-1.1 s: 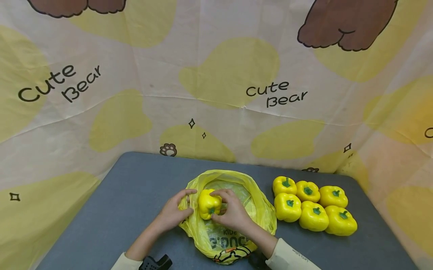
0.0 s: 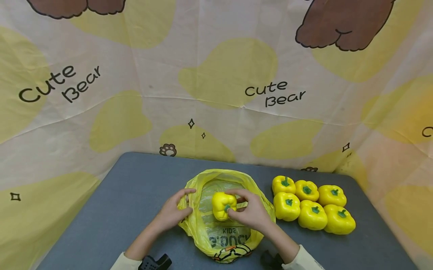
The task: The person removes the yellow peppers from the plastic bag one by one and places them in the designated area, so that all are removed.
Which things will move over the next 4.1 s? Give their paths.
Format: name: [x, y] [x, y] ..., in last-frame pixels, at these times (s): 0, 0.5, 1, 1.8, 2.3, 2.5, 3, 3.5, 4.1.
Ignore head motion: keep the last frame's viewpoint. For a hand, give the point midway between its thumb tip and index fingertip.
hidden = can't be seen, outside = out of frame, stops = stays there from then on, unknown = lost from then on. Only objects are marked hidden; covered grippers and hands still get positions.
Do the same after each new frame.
yellow bell pepper: [223, 206] [248, 214] [274, 222] [288, 230] stops
right hand: [223, 202] [248, 209] [275, 216] [288, 223] [287, 223] [287, 224] [290, 222] [292, 221] [292, 225]

